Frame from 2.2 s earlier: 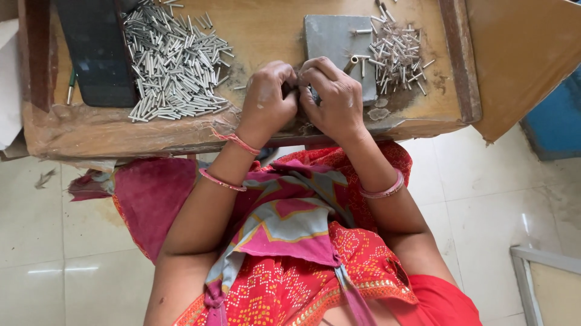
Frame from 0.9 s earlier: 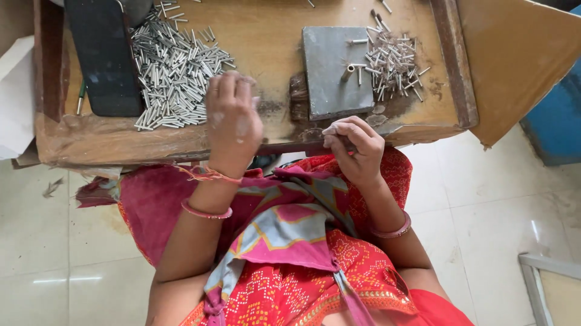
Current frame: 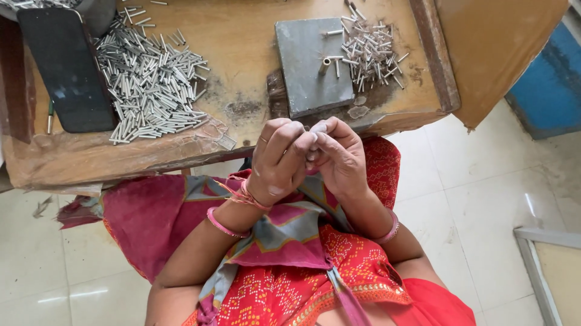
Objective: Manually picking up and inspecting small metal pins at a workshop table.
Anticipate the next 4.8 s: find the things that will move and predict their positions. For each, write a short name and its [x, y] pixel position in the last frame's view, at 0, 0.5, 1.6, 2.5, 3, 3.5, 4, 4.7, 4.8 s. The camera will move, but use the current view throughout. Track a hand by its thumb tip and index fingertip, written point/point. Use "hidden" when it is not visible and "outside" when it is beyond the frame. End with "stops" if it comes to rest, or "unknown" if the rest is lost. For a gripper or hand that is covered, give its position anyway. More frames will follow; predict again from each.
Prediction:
left hand: [306, 145]/[311, 130] [305, 149]/[312, 143] [316, 149]/[308, 147] [316, 143]/[313, 143] [319, 145]/[324, 155] [317, 141]/[319, 136] [315, 152]/[315, 149] [309, 152]/[312, 148] [310, 152]/[312, 147]
right hand: [324, 134]/[320, 133] [332, 144]/[333, 137] [330, 144]/[330, 139] [332, 144]/[336, 132] [328, 147]/[328, 140] [320, 145]/[339, 123] [324, 146]/[328, 139] stops

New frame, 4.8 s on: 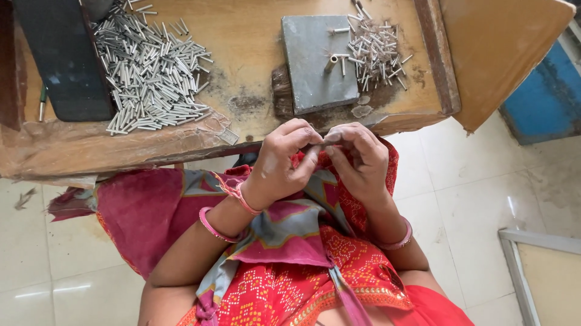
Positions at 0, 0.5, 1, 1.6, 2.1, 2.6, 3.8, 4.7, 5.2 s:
small metal pin: [322, 141] hidden hidden [298, 134] [312, 140] [312, 124] hidden hidden hidden
left hand: [316, 148]/[318, 143] [275, 155]/[276, 147] [272, 134]/[278, 121] [298, 137]/[296, 132] [307, 141]/[299, 142] [311, 128]/[304, 129] [263, 60]/[267, 58] [294, 118]/[299, 94] [293, 121]/[296, 114]
right hand: [331, 145]/[335, 135] [299, 127]/[303, 126] [291, 115]/[287, 102] [311, 137]/[315, 130] [317, 140]/[321, 134] [317, 127]/[321, 125] [289, 98]/[285, 86] [312, 111]/[311, 108] [309, 128]/[316, 116]

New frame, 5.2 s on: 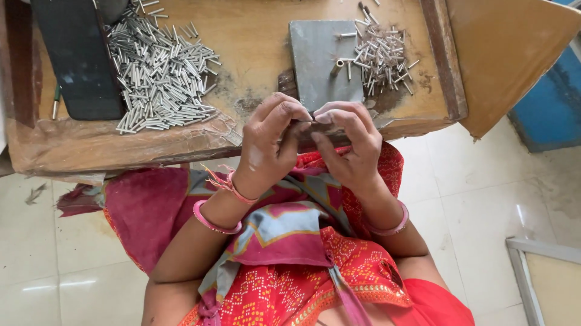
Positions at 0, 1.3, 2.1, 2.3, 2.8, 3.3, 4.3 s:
small metal pin: hidden hidden hidden hidden [324, 142] [328, 146] [334, 149]
left hand: [299, 123]/[302, 117] [237, 103]/[235, 94] [307, 137]/[313, 124] [311, 144]/[317, 128] [316, 148]/[318, 142] [324, 150]/[318, 148] [326, 147]/[321, 147]
right hand: [315, 131]/[322, 119] [307, 136]/[309, 131] [329, 128]/[322, 129] [327, 134]/[323, 135] [339, 146]/[341, 141] [340, 145]/[341, 142] [337, 150]/[346, 145]

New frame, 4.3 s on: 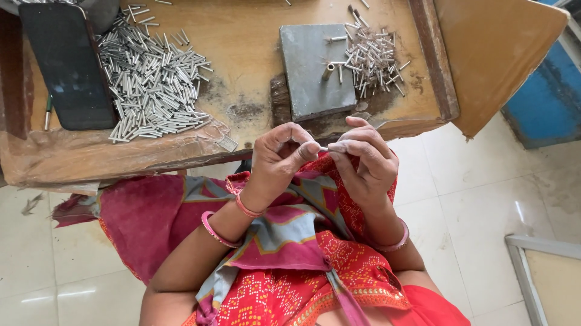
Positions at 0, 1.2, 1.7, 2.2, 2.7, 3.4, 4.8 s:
small metal pin: [324, 149] [324, 152] [322, 155] [323, 166] hidden hidden hidden
left hand: [317, 147]/[312, 148] [323, 151]/[310, 153] [322, 155]/[310, 159] [323, 166]/[306, 165] [318, 125]/[286, 68] [253, 65]/[265, 64] [304, 136]/[299, 136]
right hand: [327, 150]/[335, 144] [325, 154]/[334, 151] [326, 156]/[334, 151] [330, 169]/[331, 165] [352, 76]/[356, 72] [284, 104]/[283, 93] [309, 147]/[314, 130]

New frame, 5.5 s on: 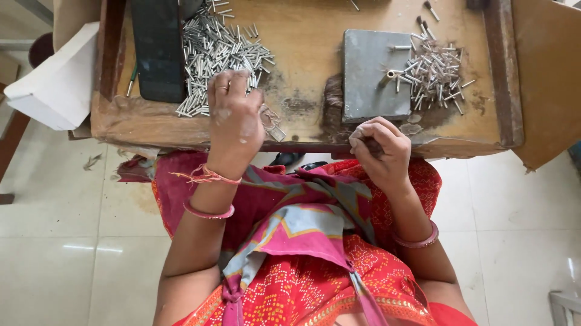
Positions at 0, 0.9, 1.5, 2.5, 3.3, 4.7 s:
small metal pin: hidden hidden [365, 142] [369, 147] [376, 156] [370, 139]
left hand: [255, 106]/[262, 95] [361, 136]/[373, 124] [358, 158]/[370, 149] [364, 153]/[359, 148] [371, 157]/[364, 155] [364, 140]/[356, 142]
right hand: [354, 138]/[357, 136] [380, 130]/[374, 131] [380, 154]/[380, 149] [376, 153]/[383, 149] [381, 159]/[387, 154] [373, 139]/[376, 137]

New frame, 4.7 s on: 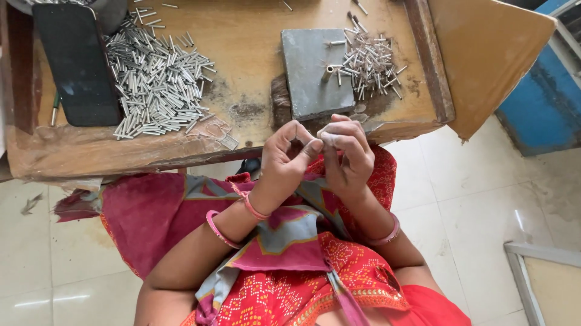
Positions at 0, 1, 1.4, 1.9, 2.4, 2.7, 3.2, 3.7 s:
left hand: [315, 140]/[308, 143] [264, 67]/[267, 67] [274, 97]/[272, 88] [295, 127]/[298, 106] [297, 130]/[295, 132] [244, 126]/[245, 118] [274, 121]/[278, 113] [308, 141]/[314, 128]
right hand: [321, 138]/[324, 136] [284, 96]/[283, 89] [284, 99]/[284, 91] [306, 116]/[305, 117] [303, 137]/[308, 127] [300, 138]/[303, 133] [301, 133]/[305, 131] [329, 130]/[324, 133]

